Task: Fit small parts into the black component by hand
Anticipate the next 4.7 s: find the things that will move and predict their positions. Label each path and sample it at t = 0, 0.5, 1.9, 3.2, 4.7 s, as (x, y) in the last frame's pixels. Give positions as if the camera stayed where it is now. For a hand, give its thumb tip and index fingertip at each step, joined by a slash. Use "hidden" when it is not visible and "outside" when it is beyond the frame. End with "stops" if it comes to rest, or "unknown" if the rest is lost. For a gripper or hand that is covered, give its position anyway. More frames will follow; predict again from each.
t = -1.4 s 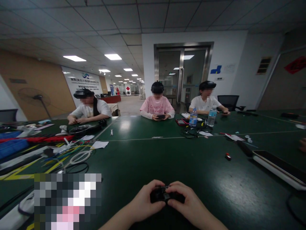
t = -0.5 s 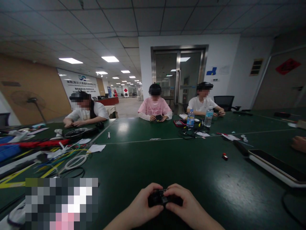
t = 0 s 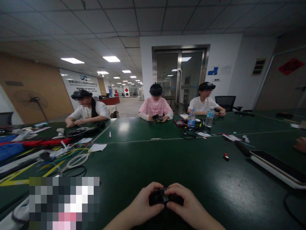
small dark square part: (165, 199) (165, 199) (165, 198) (180, 175) (180, 177)
right hand: (169, 206)/(163, 196) (168, 206)/(162, 195) (167, 202)/(162, 193) (181, 178)/(180, 171) (181, 181)/(180, 173)

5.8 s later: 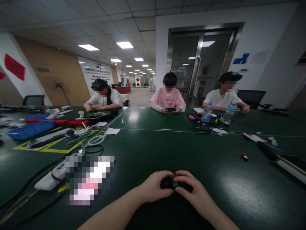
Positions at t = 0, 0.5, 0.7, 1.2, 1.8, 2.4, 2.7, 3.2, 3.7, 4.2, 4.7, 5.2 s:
left hand: (173, 193)/(176, 179) (172, 193)/(175, 178) (173, 193)/(176, 178) (172, 192)/(176, 176) (172, 191)/(173, 175) (172, 192)/(173, 172) (173, 192)/(174, 176) (172, 192)/(175, 176) (173, 195)/(175, 175) (173, 194)/(175, 177) stops
right hand: (177, 188)/(173, 182) (180, 189)/(174, 179) (180, 189)/(174, 180) (179, 189)/(173, 179) (179, 187)/(175, 175) (178, 187)/(174, 180) (177, 188)/(174, 180) (178, 189)/(173, 181) (177, 189)/(174, 182) stops

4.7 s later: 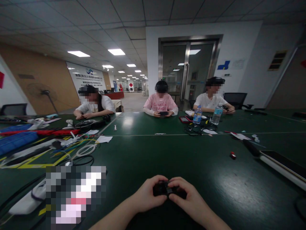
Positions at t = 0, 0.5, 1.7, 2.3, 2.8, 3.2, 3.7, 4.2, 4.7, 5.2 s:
small dark square part: (169, 191) (169, 191) (196, 165) (194, 167) (193, 167) (190, 168) (184, 173) (170, 190) (168, 187) (166, 186)
right hand: (171, 196)/(168, 189) (171, 196)/(167, 189) (198, 167)/(196, 163) (197, 168)/(195, 164) (196, 168)/(194, 164) (191, 170)/(190, 165) (184, 176)/(182, 170) (171, 192)/(168, 187) (171, 195)/(167, 182) (171, 192)/(165, 188)

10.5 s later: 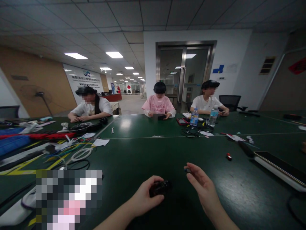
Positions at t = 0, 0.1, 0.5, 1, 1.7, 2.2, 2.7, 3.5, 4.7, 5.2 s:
small dark square part: (186, 169) (188, 169) (186, 170) (169, 187) (166, 190) (165, 190) (166, 189) (167, 192) stops
right hand: (186, 173)/(186, 165) (188, 172)/(187, 164) (186, 174)/(184, 168) (170, 190)/(167, 184) (170, 197)/(165, 186) (170, 195)/(164, 191) (171, 194)/(166, 191) (169, 197)/(165, 189) stops

